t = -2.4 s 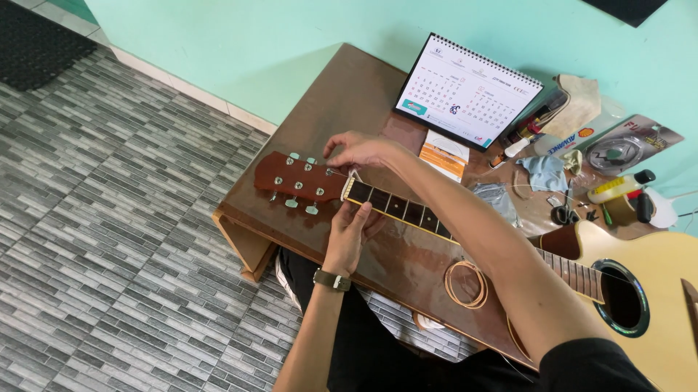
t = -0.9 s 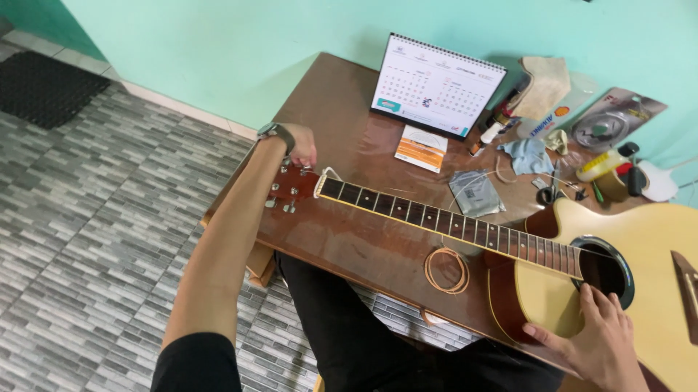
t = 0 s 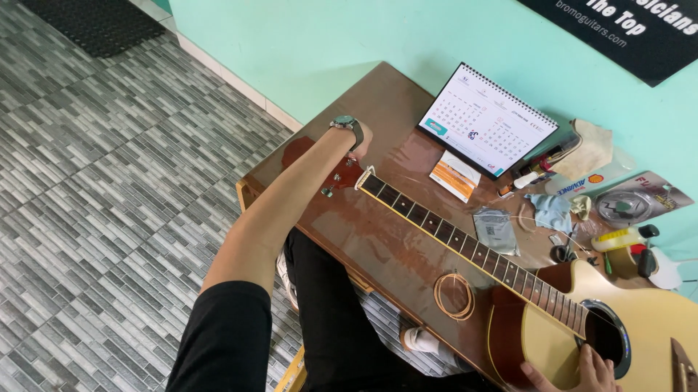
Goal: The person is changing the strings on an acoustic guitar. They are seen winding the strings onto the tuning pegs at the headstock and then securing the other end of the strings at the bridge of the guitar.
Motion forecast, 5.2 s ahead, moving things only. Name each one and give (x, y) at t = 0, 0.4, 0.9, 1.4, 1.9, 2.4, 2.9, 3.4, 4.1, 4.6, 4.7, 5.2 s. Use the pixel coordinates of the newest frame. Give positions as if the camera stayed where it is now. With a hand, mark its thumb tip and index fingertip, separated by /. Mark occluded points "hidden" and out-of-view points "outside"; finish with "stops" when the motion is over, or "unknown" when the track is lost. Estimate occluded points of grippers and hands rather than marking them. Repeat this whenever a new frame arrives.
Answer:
acoustic guitar: (575, 316) (573, 319) (574, 317) (575, 317) (576, 316) (574, 315) (571, 313) (555, 303) (572, 317) (567, 312) (567, 314) (561, 300)
right hand: (525, 360)/(591, 346) (522, 360)/(589, 346) (521, 361)/(588, 345) (521, 362)/(587, 345) (521, 361)/(586, 345) (521, 358)/(587, 343) (568, 330)/(617, 328) (568, 303)/(575, 304) (459, 233)/(458, 235) (372, 181)/(369, 178) (372, 180)/(368, 178) (417, 219)/(419, 208)

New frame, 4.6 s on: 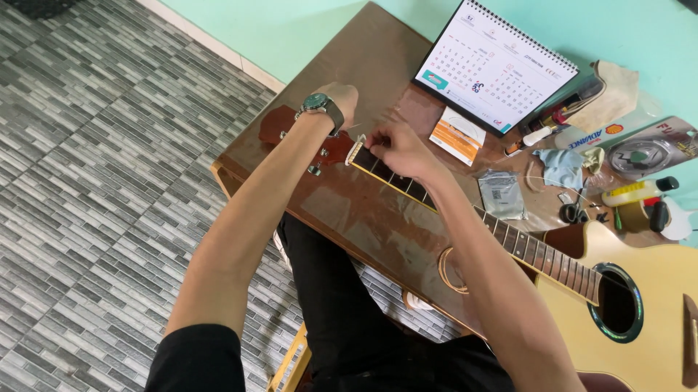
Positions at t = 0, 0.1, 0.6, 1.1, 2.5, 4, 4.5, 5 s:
metal tuning peg: hidden hidden hidden hidden (334, 104) hidden (350, 115) (347, 115)
left hand: (345, 125)/(345, 121) (344, 123)/(344, 121) (336, 117)/(330, 118) (351, 109)/(345, 114) (364, 104)/(356, 111) (356, 116)/(355, 108) (353, 112)/(356, 118) (353, 116)/(355, 118)
right hand: (369, 151)/(365, 148) (368, 150)/(364, 147) (422, 192)/(424, 179) (590, 310)/(627, 291) (582, 307)/(612, 300) (580, 311)/(603, 309) (582, 311)/(595, 312) (581, 311)/(596, 312)

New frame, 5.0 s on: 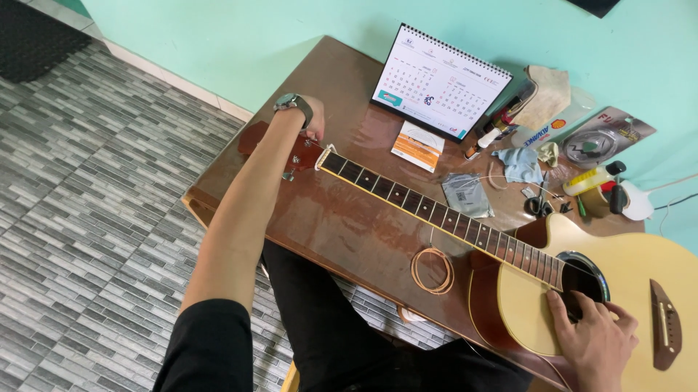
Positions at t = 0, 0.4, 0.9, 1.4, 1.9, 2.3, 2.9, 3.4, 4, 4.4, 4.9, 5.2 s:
left hand: (316, 138)/(319, 140) (324, 142)/(311, 129) (320, 134)/(313, 128) (319, 131)/(315, 131) (319, 133)/(317, 126) (319, 131)/(309, 126) (316, 136)/(305, 127) (315, 139)/(314, 133) stops
right hand: (552, 295)/(569, 295) (550, 292)/(566, 301) (549, 289)/(565, 301) (548, 288)/(565, 301) (543, 286)/(561, 297) (546, 283)/(564, 296) (524, 315)/(569, 288) (421, 217)/(434, 195) (432, 220)/(444, 201) (435, 223)/(447, 205) stops

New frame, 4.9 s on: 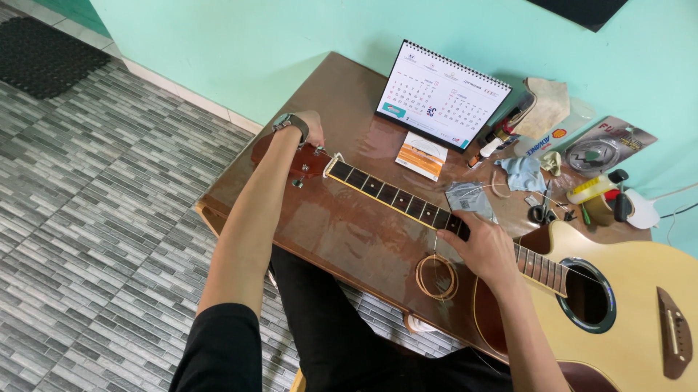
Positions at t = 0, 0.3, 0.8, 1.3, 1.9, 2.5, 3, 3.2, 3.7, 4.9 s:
acoustic guitar: (555, 277) (556, 276) (556, 277) (556, 278) (558, 280) (557, 280) (557, 277) (557, 277) (558, 276) (574, 277)
metal tuning peg: (320, 147) (321, 148) (319, 148) (322, 144) (324, 143) (325, 141) hidden hidden hidden (341, 147)
left hand: (317, 148)/(321, 146) (321, 149)/(323, 148) (317, 150)/(326, 151) (326, 145)/(333, 145) (322, 143)/(332, 146) (329, 144)/(327, 138) (332, 148)/(326, 135) (329, 125)/(330, 127) (336, 157)/(324, 132) (384, 178)/(371, 191)
right hand: (442, 232)/(456, 215) (441, 231)/(455, 215) (442, 231)/(455, 214) (443, 230)/(456, 214) (444, 229)/(458, 214) (443, 229)/(456, 213) (443, 228)/(457, 212) (442, 227)/(457, 211) (443, 228)/(456, 212) (456, 245)/(473, 221)

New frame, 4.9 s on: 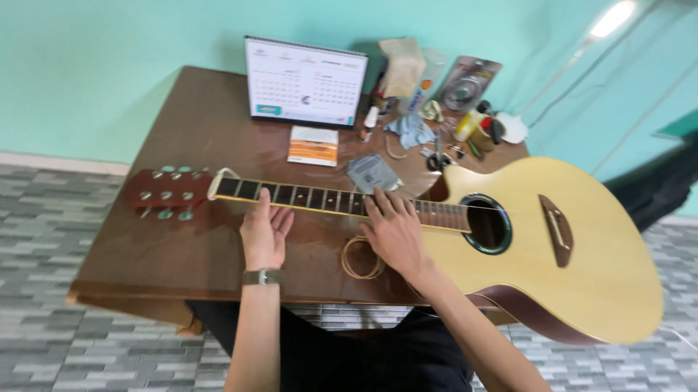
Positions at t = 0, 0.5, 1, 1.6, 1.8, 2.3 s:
thin steel guitar string: hidden (375, 146) (378, 139) (478, 78) (517, 69) (402, 143)
left hand: (266, 188)/(262, 204) (275, 195)/(267, 207) (283, 234)/(279, 229) (446, 101)/(450, 97) (467, 76)/(465, 81) (369, 163)/(366, 181)
right hand: (361, 225)/(367, 197) (393, 152)/(391, 148) (398, 146)/(384, 134) (514, 70)/(508, 73) (567, 70)/(570, 81) (455, 142)/(451, 143)

